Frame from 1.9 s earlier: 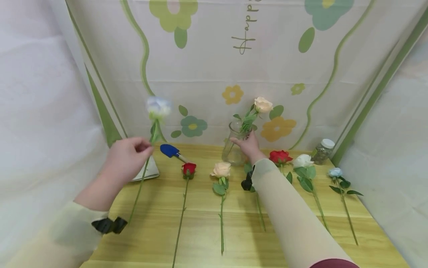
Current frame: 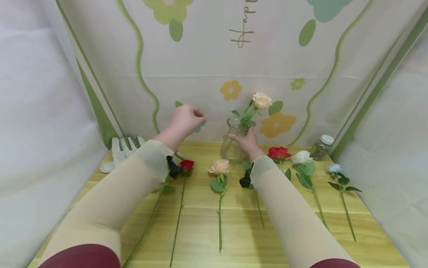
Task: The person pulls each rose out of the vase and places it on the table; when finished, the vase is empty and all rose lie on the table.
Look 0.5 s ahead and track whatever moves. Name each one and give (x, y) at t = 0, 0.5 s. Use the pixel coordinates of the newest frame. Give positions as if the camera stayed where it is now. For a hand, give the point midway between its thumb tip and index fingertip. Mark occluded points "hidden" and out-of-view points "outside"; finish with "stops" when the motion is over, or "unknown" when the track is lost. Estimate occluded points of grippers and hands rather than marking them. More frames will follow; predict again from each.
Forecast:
left hand: (205, 119) (240, 117)

